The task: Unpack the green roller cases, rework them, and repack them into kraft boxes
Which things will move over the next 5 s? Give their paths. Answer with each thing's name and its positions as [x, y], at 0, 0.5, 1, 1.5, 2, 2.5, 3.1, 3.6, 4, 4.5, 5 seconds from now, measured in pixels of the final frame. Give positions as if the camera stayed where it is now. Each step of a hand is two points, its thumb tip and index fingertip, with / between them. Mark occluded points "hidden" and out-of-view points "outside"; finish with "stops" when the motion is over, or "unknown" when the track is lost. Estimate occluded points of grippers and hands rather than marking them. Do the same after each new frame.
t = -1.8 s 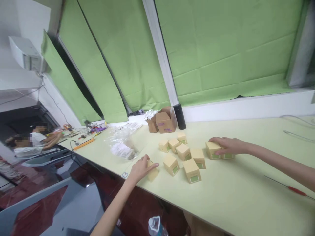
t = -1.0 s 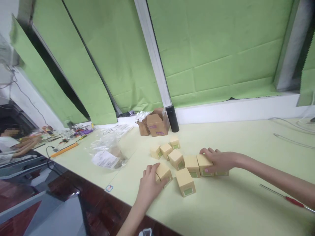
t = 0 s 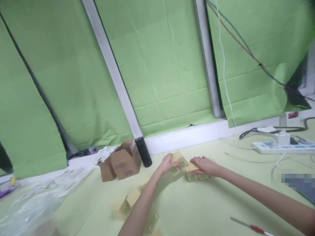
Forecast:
kraft box with green label: [173, 166] [171, 170] [168, 171] [168, 171] [168, 171] [168, 171] [168, 171] [168, 171] [167, 163] [169, 167] [169, 167]
kraft box with green label: [180, 161] [179, 167] [176, 169] [176, 169] [176, 169] [176, 169] [176, 169] [176, 169] [176, 160] stops
kraft box with green label: [157, 233] [157, 233] [157, 233] [157, 233] [157, 233] [157, 233] [211, 177] [213, 174] [209, 167] stops
kraft box with green label: [192, 172] [189, 166] [184, 167] [184, 167] [184, 167] [184, 167] [184, 167] [184, 167] [184, 159] stops
kraft box with green label: [202, 173] [199, 165] [194, 165] [194, 165] [194, 165] [194, 165] [194, 165] [194, 165] [193, 157] stops
kraft box with green label: [212, 170] [207, 160] [205, 163] [205, 163] [205, 163] [205, 163] [205, 163] [205, 163] [202, 156] stops
kraft box with green label: [152, 218] [152, 218] [152, 218] [152, 218] [169, 204] [187, 180] [187, 178] [187, 178] [188, 172] stops
kraft box with green label: [121, 209] [121, 209] [121, 212] [127, 214] [136, 218] [169, 187] [167, 182] [169, 180] [169, 174] [169, 176] [193, 211]
kraft box with green label: [134, 199] [134, 199] [134, 199] [136, 205] [146, 206] [177, 182] [177, 179] [177, 179] [178, 173] stops
kraft box with green label: [145, 183] [145, 183] [144, 189] [160, 197] [181, 200] [198, 179] [198, 175] [198, 175] [198, 170] stops
left hand: [180, 160]/[179, 157] [179, 165]/[176, 160] [119, 204]/[121, 194] [134, 216]/[132, 197] [146, 206]/[145, 191] [180, 183]/[176, 173] [177, 189]/[156, 166] [175, 177]/[156, 168] [176, 177]/[163, 162] [175, 177]/[159, 166] [195, 225]/[190, 198]
right hand: [194, 171]/[192, 165] [189, 165]/[188, 158] [143, 192]/[138, 184] [158, 208]/[148, 197] [174, 208]/[170, 192] [191, 191]/[180, 170] [213, 186]/[204, 168] [211, 177]/[212, 149] [205, 171]/[208, 152] [210, 170]/[212, 152] [209, 224]/[190, 192]

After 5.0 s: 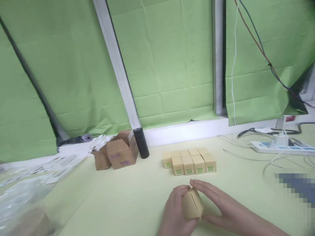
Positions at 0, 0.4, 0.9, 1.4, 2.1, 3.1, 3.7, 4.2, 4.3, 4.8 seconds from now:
kraft box with green label: [192, 204] [199, 212] [197, 210] [176, 190] [156, 183] [136, 194] [117, 203] stops
kraft box with green label: [178, 166] [178, 166] [178, 166] [178, 166] [178, 166] [177, 170] [171, 189] [179, 198] [182, 199] [159, 179]
green-lidded roller case: hidden hidden hidden [207, 204] [203, 211] stops
green-lidded roller case: hidden hidden hidden hidden hidden hidden hidden [177, 191] [181, 192] [185, 202]
left hand: [194, 217]/[191, 191] [194, 223]/[198, 195] [194, 222]/[204, 203] [177, 184]/[171, 180] [156, 176]/[160, 175] [137, 186]/[129, 184] [169, 198]/[170, 179] [173, 203]/[179, 192] [175, 204]/[178, 194] [160, 178]/[153, 175]
right hand: [208, 216]/[191, 185] [205, 217]/[202, 201] [206, 211]/[205, 214] [212, 200]/[209, 201] [169, 188]/[159, 185] [184, 170]/[176, 167] [178, 193]/[183, 194] [184, 190]/[180, 192] [183, 192]/[182, 196] [186, 197]/[175, 193]

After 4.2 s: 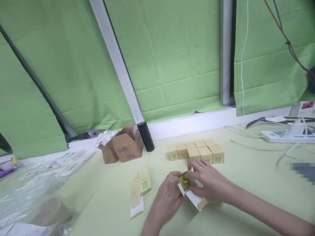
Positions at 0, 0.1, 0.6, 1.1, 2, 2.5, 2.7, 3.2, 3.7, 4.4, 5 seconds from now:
kraft box with green label: [173, 153] [173, 153] [173, 153] [173, 153] [168, 165] [179, 182] [162, 178] [160, 169] [149, 165] [134, 184] [134, 182]
kraft box with green label: [182, 151] [182, 151] [182, 151] [182, 151] [182, 151] [182, 151] [182, 151] [182, 151] [182, 151] [176, 152] [179, 183]
kraft box with green label: [187, 188] [190, 190] [166, 170] [151, 171] [146, 179] [143, 183] stops
green-lidded roller case: [184, 182] [188, 182] [193, 192] [194, 195] stops
green-lidded roller case: hidden hidden hidden hidden hidden [179, 178] [173, 174] [179, 200] stops
left hand: [181, 193]/[186, 183] [183, 194]/[186, 184] [167, 169]/[159, 167] [151, 167]/[154, 167] [150, 179]/[136, 158] [175, 190]/[178, 179] [166, 187]/[164, 171] [160, 169]/[155, 165] [149, 167]/[152, 163] [136, 175]/[118, 165] [168, 189]/[173, 177]
right hand: [191, 180]/[187, 183] [190, 182]/[190, 187] [193, 187]/[182, 183] [161, 172]/[152, 173] [171, 173]/[167, 160] [183, 180]/[179, 184] [180, 175]/[181, 178] [178, 185]/[167, 176] [162, 173]/[153, 175] [176, 151]/[176, 146] [183, 177]/[178, 176]

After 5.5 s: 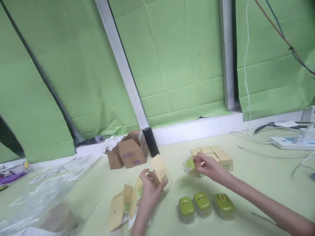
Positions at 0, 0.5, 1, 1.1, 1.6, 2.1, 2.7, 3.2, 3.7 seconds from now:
kraft box with green label: [161, 172] [162, 174] [137, 184] [134, 187] [140, 187] [140, 187] [140, 187] [140, 187] hidden
kraft box with green label: [200, 164] [200, 164] [202, 166] [203, 165] [194, 177] [200, 189] [172, 170] [168, 170] [122, 193]
green-lidded roller case: [190, 165] [191, 175] [191, 185] stops
green-lidded roller case: hidden hidden hidden hidden hidden [193, 180] [212, 183] stops
left hand: [165, 178]/[150, 171] [165, 172]/[164, 171] [136, 183]/[126, 174] [138, 179]/[125, 171] [190, 185]/[183, 163] [189, 194]/[194, 188] [170, 171]/[161, 169] [164, 170]/[166, 168] [128, 173]/[110, 171]
right hand: [197, 165]/[198, 169] [173, 178]/[165, 179] [195, 164]/[194, 158] [202, 169]/[198, 159] [196, 176]/[189, 172] [197, 182]/[194, 183] [219, 176]/[219, 177] [179, 181]/[172, 183] [189, 152]/[188, 148]

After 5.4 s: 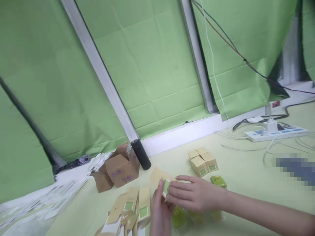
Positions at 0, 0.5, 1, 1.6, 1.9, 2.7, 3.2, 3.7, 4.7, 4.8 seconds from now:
kraft box with green label: [161, 183] [141, 186] [133, 190] [123, 205] [123, 205] [123, 205] [123, 205] [123, 205] hidden hidden
kraft box with green label: [193, 155] [193, 155] [193, 155] [193, 155] [193, 155] [193, 155] [193, 155] [195, 162] [193, 203] [194, 203]
kraft box with green label: [199, 167] [199, 167] [200, 163] [188, 192] [179, 190] [173, 183] [162, 185] [111, 203] [122, 229] [122, 229]
green-lidded roller case: hidden hidden hidden hidden hidden [233, 178] [231, 186] stops
left hand: [164, 182]/[166, 180] [142, 183]/[138, 183] [151, 187]/[133, 175] [184, 205]/[185, 172] [182, 202]/[179, 177] [178, 185]/[162, 178] [163, 181]/[162, 180] [119, 189]/[104, 187] [185, 218]/[191, 194] [186, 216]/[189, 193]
right hand: [179, 202]/[166, 201] [184, 187]/[175, 186] [199, 168]/[194, 159] [197, 187]/[186, 182] [196, 184]/[196, 187] [229, 168]/[233, 172] [180, 195]/[171, 197] [187, 157]/[184, 152] [195, 198]/[189, 200] [193, 196]/[191, 200]

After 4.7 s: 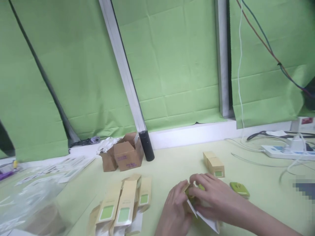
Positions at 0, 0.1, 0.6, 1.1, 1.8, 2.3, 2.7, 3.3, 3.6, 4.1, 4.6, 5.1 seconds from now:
kraft box with green label: [217, 167] [217, 167] [217, 167] [217, 167] [203, 178] [200, 192] [204, 197] [175, 171] [172, 169] [161, 161] [136, 175] [140, 174]
kraft box with green label: [196, 201] [197, 201] [156, 178] [161, 178] [146, 186] stops
kraft box with green label: [210, 158] [210, 158] [210, 158] [210, 158] [210, 158] [210, 158] [210, 158] [210, 158] [210, 158] [210, 158] [206, 160] [191, 188]
green-lidded roller case: [194, 192] [192, 191] [189, 176] hidden hidden [189, 177] [189, 177] [189, 177] [189, 177] [189, 177] [189, 177] hidden
green-lidded roller case: hidden hidden hidden hidden hidden hidden [199, 187] [224, 176] stops
left hand: [184, 213]/[195, 193] [186, 211]/[193, 191] [160, 177]/[149, 176] [160, 171]/[161, 171] [197, 194]/[184, 164] [187, 202]/[193, 180] [192, 199]/[195, 186] [179, 174]/[167, 173] [177, 171]/[172, 169] [161, 160]/[159, 158] [161, 169]/[149, 156] [188, 198]/[191, 180]
right hand: [198, 197]/[192, 198] [196, 195]/[194, 199] [184, 170]/[182, 166] [178, 186]/[171, 187] [212, 185]/[208, 171] [205, 187]/[201, 190] [205, 187]/[204, 191] [218, 178]/[208, 166] [189, 183]/[177, 181] [183, 177]/[176, 178] [209, 164]/[205, 156] [203, 197]/[205, 195]

